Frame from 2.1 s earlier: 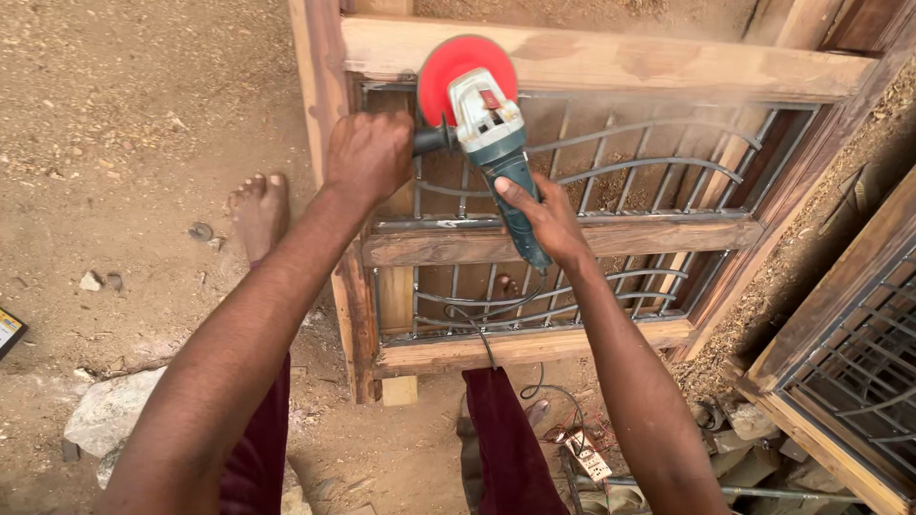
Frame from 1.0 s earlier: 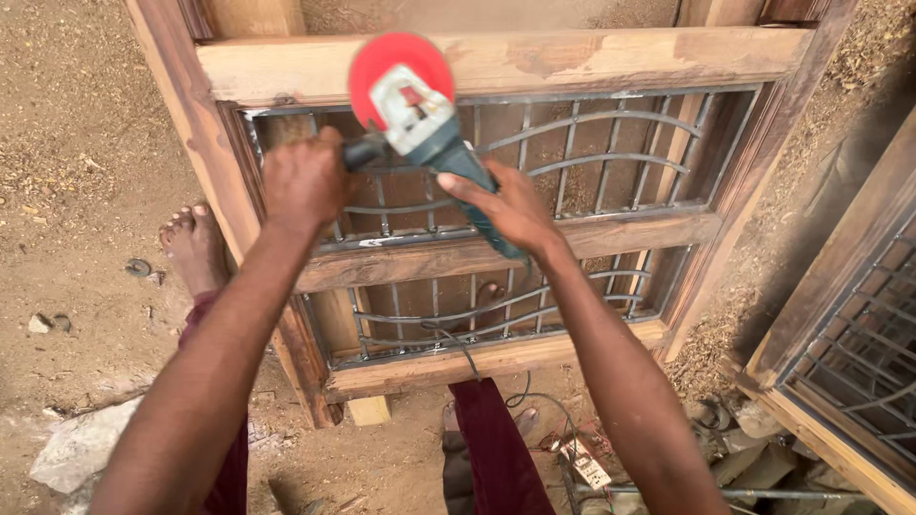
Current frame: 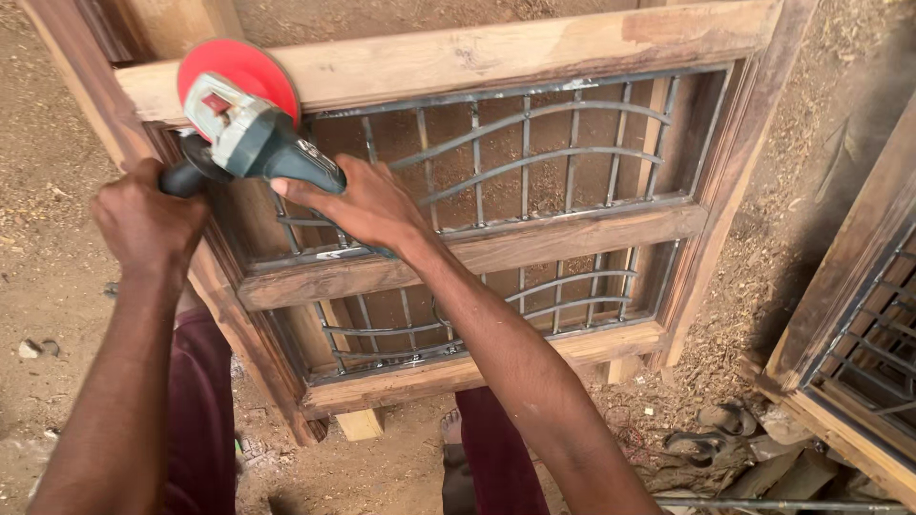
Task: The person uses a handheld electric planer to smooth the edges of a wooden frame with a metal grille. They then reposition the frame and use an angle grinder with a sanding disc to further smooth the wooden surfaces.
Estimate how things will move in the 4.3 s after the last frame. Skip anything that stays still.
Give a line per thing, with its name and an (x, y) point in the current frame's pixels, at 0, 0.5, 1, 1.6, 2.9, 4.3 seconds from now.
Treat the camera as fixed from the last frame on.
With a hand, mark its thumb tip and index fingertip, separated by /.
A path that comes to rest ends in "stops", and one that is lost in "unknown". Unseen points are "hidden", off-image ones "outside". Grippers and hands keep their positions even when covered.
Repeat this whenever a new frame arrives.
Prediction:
teal angle grinder with red sanding disc: (255, 139) (647, 112) (672, 175) outside (810, 240) (634, 116)
left hand: (184, 181)/(178, 179) (529, 108)/(530, 105) (573, 154)/(561, 156) outside (670, 256)/(668, 234) (546, 131)/(539, 126)
right hand: (290, 191)/(332, 187) (669, 149)/(650, 167) (657, 250)/(664, 224) outside (832, 331)/(813, 279) (677, 166)/(660, 153)

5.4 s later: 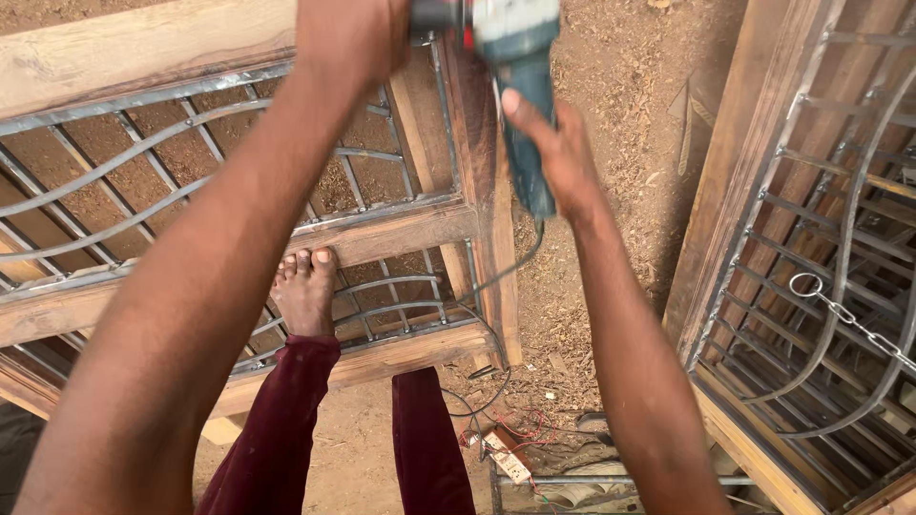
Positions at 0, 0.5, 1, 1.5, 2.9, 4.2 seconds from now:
teal angle grinder with red sanding disc: (518, 50) (508, 28) (498, 171) (500, 48) (508, 86) (514, 99)
right hand: (512, 113)/(510, 114) (495, 54)/(495, 70) (493, 224)/(493, 216) (494, 111)/(493, 112) (496, 140)/(498, 140) (503, 160)/(500, 163)

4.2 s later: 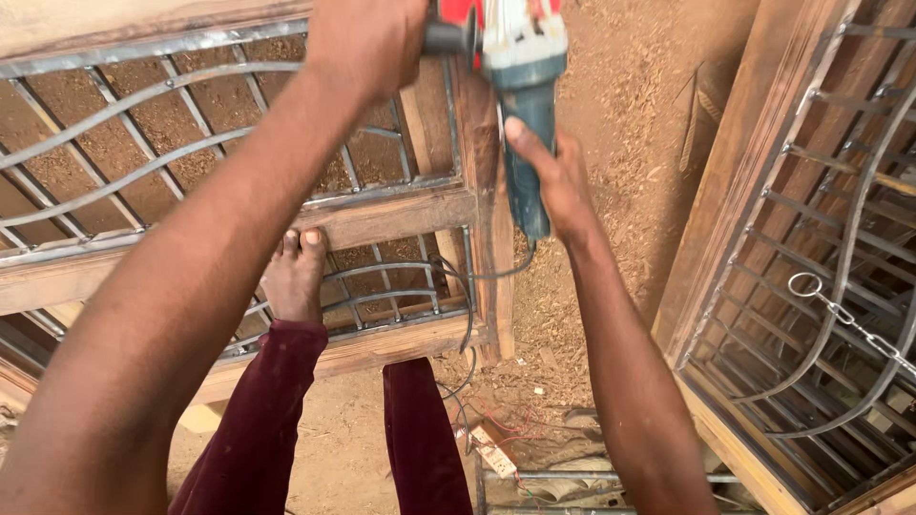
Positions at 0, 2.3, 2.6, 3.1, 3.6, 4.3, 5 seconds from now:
teal angle grinder with red sanding disc: (524, 72) hidden (554, 401) (477, 51) outside outside (470, 46)
left hand: (401, 30)/(396, 33) (132, 510)/(152, 458) (386, 392)/(430, 311) outside outside outside outside

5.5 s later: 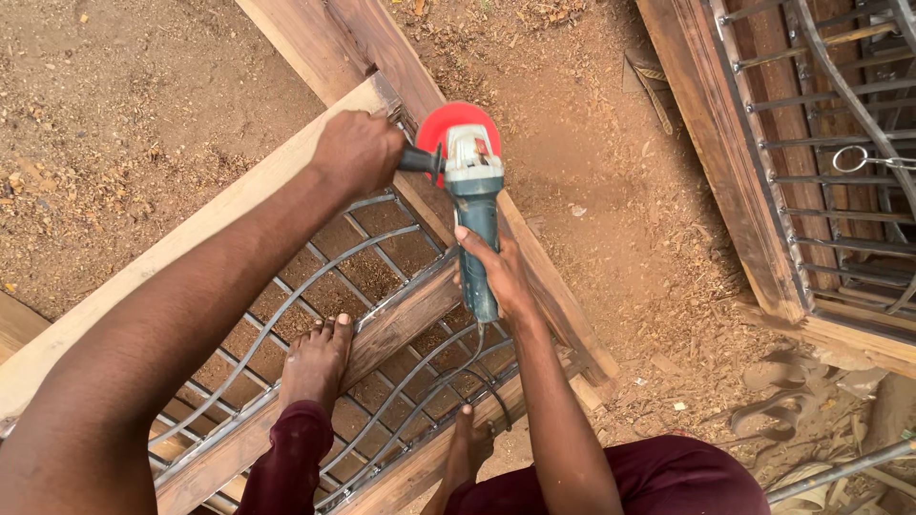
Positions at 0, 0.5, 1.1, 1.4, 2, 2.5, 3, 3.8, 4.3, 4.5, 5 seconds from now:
teal angle grinder with red sanding disc: (474, 187) (428, 126) (403, 83) (424, 123) (447, 168) (484, 232) (438, 165) (446, 169) (424, 128) (461, 181) (512, 285)
left hand: (384, 149)/(372, 162) (334, 92)/(320, 96) (295, 53)/(287, 55) (324, 90)/(311, 94) (363, 128)/(337, 139) (394, 184)/(384, 190) (347, 124)/(333, 130) (352, 132)/(345, 131) (329, 78)/(312, 79) (378, 124)/(353, 130) (440, 242)/(434, 241)
right hand: (461, 233)/(463, 242) (420, 176)/(424, 187) (392, 133)/(402, 150) (414, 172)/(419, 186) (434, 212)/(436, 222) (466, 264)/(464, 266) (426, 209)/(426, 220) (432, 211)/(432, 220) (416, 173)/(415, 185) (450, 228)/(443, 237) (505, 322)/(498, 325)

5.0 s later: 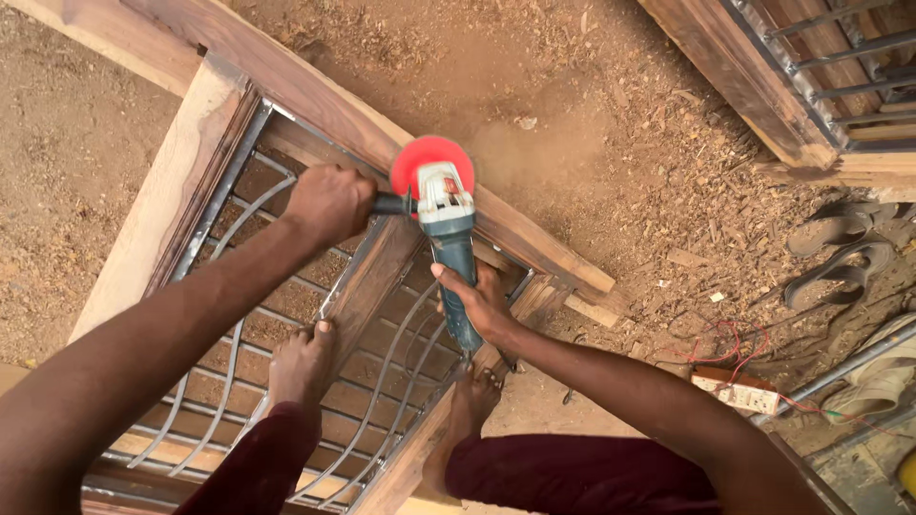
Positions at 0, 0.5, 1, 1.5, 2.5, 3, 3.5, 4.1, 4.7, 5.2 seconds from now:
teal angle grinder with red sanding disc: (448, 226) (511, 268) (397, 186) (473, 247) (414, 186) (502, 257) (826, 315) (796, 446) (457, 256) (348, 135)
left hand: (361, 204)/(356, 206) (432, 253)/(428, 251) (311, 191)/(307, 186) (387, 230)/(377, 239) (317, 179)/(311, 177) (423, 245)/(416, 245) (465, 347)/(456, 315) (379, 439)/(359, 412) (347, 285)/(342, 267) unknown
right hand: (441, 268)/(444, 272) (505, 311)/(506, 309) (409, 248)/(418, 248) (477, 298)/(479, 294) (428, 251)/(430, 249) (502, 306)/(503, 293) (755, 386)/(747, 360) outside/(753, 485) (471, 330)/(478, 295) (296, 114)/(318, 97)

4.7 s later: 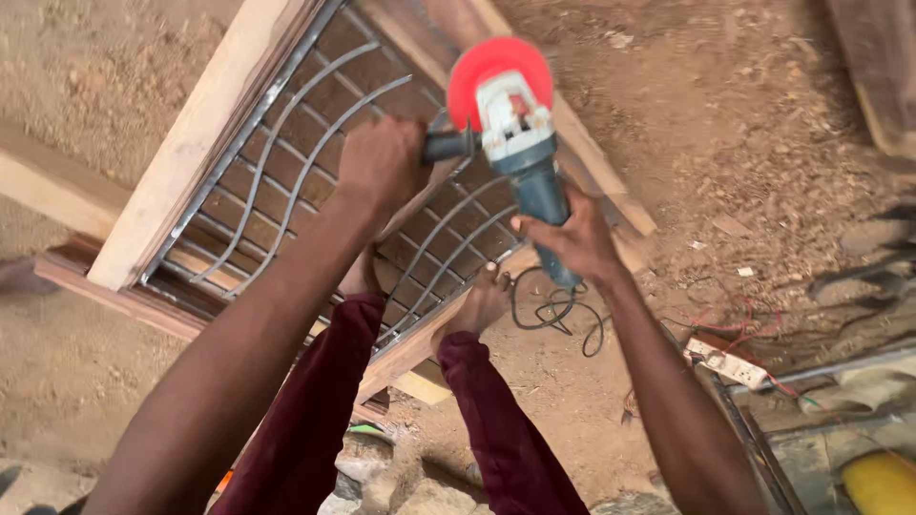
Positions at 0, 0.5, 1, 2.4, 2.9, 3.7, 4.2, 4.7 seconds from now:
teal angle grinder with red sanding disc: (524, 153) (446, 2) (457, 19) (593, 205) (468, 87) (597, 235) (629, 265) (480, 99)
right hand: (520, 225)/(532, 196) outside (428, 29)/(446, 16) (582, 234)/(578, 231) (493, 139)/(492, 142) (598, 269)/(591, 268) (616, 286)/(608, 284) (514, 156)/(494, 166)

